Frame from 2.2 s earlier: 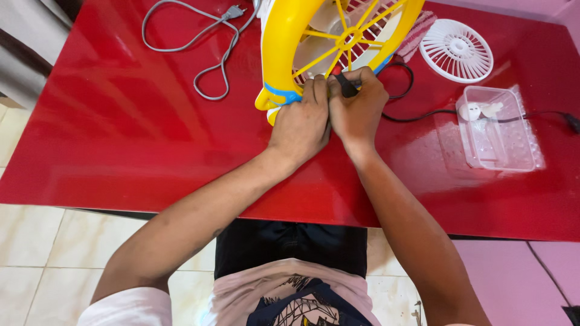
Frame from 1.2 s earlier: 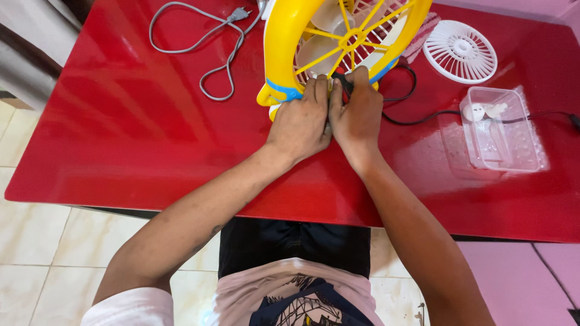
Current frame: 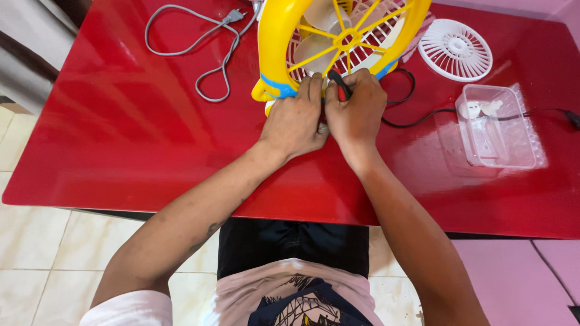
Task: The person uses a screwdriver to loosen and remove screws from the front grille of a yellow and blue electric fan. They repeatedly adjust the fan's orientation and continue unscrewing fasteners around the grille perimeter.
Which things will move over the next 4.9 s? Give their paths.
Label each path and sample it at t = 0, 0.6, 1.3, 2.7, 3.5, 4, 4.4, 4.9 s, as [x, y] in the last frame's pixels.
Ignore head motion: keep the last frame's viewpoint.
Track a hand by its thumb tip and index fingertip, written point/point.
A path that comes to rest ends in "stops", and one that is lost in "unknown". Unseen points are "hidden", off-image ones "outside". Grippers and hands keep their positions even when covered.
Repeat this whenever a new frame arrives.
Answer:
yellow and blue electric fan: [343, 40] [343, 36] [312, 29] [342, 27] stops
red and black screwdriver: [338, 83] [343, 99] [530, 118] [372, 73] [351, 82] [368, 88] [508, 121] [538, 151]
small white plastic hub piece: [491, 108] [491, 108] [491, 108] [349, 51] [339, 53] [338, 52] [340, 44] [340, 44]
left hand: [320, 124]/[317, 77] [323, 117]/[316, 67] [456, 142]/[476, 118] [338, 78]/[323, 36] [325, 60]/[325, 59] [328, 60]/[322, 41] [402, 132]/[396, 123] [495, 141]/[492, 141]
right hand: [334, 83]/[347, 87] [339, 103]/[352, 99] [514, 116]/[522, 121] [350, 65]/[363, 53] [342, 66]/[348, 50] [343, 79]/[368, 52] [488, 114]/[489, 111] [520, 147]/[519, 145]

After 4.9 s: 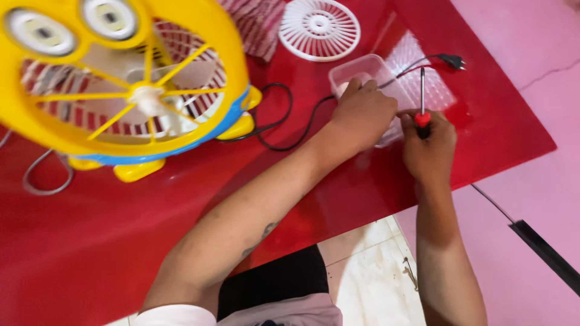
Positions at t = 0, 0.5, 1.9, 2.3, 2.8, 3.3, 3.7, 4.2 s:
yellow and blue electric fan: [122, 77] [122, 77] [122, 77] [122, 77] [122, 77] [122, 77] [138, 92] [153, 85]
red and black screwdriver: [422, 118] [415, 121] [231, 194] [218, 181] [211, 185] [214, 186] [219, 180] [230, 173]
small white plastic hub piece: [147, 100] [147, 100] [147, 100] [147, 100] [147, 100] [147, 100] [147, 100] [167, 99]
small metal screw: hidden hidden [179, 168] [160, 156] [157, 157] [171, 148] [176, 142] [176, 114]
left hand: [384, 119]/[383, 118] [383, 131]/[391, 132] [167, 172]/[154, 150] [144, 159]/[154, 144] [147, 162]/[157, 145] [153, 164]/[131, 131] [125, 134]/[124, 112] [153, 126]/[151, 102]
right hand: [406, 118]/[406, 116] [402, 121]/[405, 117] [227, 205]/[220, 195] [210, 188]/[213, 177] [201, 194]/[206, 180] [204, 197]/[209, 180] [210, 192]/[215, 180] [239, 190]/[237, 168]

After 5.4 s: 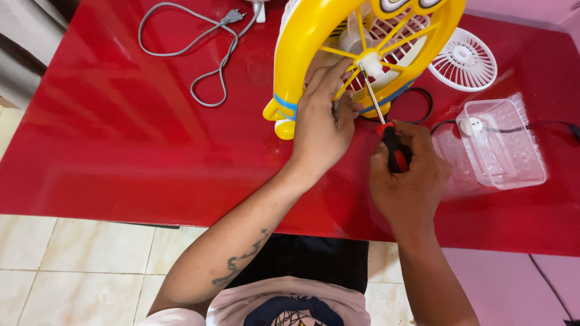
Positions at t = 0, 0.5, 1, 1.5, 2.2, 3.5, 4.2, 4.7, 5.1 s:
red and black screwdriver: [385, 128] [395, 123] [398, 117] [404, 115] [401, 112] [391, 123] [398, 120] [406, 113] [406, 112]
left hand: [343, 98]/[351, 59] [346, 101]/[351, 60] [351, 98]/[349, 60] [358, 101]/[351, 57] [353, 105]/[348, 58] [361, 108]/[349, 60] stops
right hand: [383, 144]/[397, 126] [397, 136]/[411, 129] [402, 139]/[418, 127] [411, 148]/[436, 133] [408, 139]/[432, 132] [411, 130]/[408, 126] [410, 119]/[408, 121] [408, 133]/[421, 129] [412, 117]/[424, 115]

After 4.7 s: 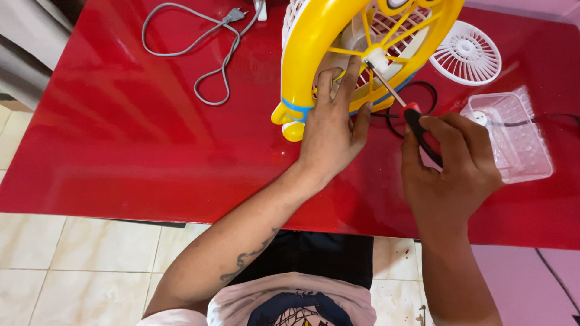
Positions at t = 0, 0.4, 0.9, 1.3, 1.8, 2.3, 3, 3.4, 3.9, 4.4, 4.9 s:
right hand: [412, 131]/[426, 126] [417, 114]/[429, 111] [409, 127]/[428, 125] [419, 111]/[431, 117] [409, 123]/[431, 118] [403, 130]/[421, 124] [405, 122]/[423, 122] [413, 118]/[433, 113] [403, 117]/[418, 115] [410, 108]/[420, 113] [406, 115]/[412, 110]

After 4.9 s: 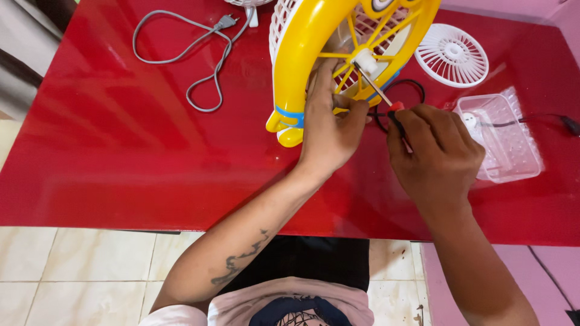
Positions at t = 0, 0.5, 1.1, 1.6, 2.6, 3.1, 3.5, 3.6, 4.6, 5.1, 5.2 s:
left hand: [360, 104]/[342, 53] [365, 103]/[348, 55] [365, 106]/[345, 51] [363, 108]/[346, 49] [354, 108]/[343, 44] [360, 108]/[340, 51] [367, 113]/[343, 51] [366, 116]/[341, 51] [370, 109]/[341, 49] [361, 84]/[343, 53] [362, 90]/[348, 52]
right hand: [395, 116]/[400, 110] [396, 114]/[409, 111] [395, 109]/[401, 102] [389, 110]/[406, 113] [386, 115]/[404, 112] [388, 117]/[407, 106] [388, 114]/[402, 105] [387, 108]/[405, 102] [394, 116]/[402, 100] [389, 107]/[394, 108] [392, 109]/[397, 106]

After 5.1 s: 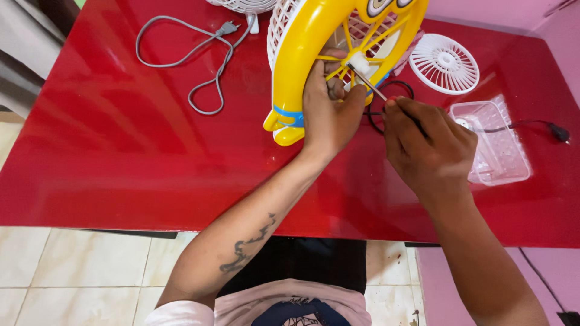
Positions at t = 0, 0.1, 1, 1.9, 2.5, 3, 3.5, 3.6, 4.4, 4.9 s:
red and black screwdriver: [390, 103] [393, 102] [397, 101] [436, 131] [548, 174] [532, 175] [521, 162] [520, 163] [516, 163] [421, 159]
small white plastic hub piece: [359, 62] [363, 62] [363, 63] [346, 64] [365, 66] stops
clear plastic container: [487, 143] [487, 143] [487, 143] [487, 143] [487, 143] [487, 143] [462, 150] [461, 151] [503, 146] [480, 146]
left hand: [360, 86]/[344, 56] [361, 92]/[348, 56] [361, 98]/[349, 57] [330, 90]/[307, 41] [493, 173]/[503, 170] [485, 175]/[486, 175] [478, 190]/[472, 189] [476, 191]/[472, 190] [488, 155]/[488, 151] [372, 125]/[377, 126]
right hand: [387, 107]/[392, 107] [390, 109]/[394, 106] [396, 102]/[406, 96] [433, 138]/[451, 125] [546, 177]/[554, 178] [535, 176]/[533, 172] [526, 165]/[523, 159] [523, 163]/[522, 159] [517, 167]/[515, 160] [419, 165]/[428, 151]

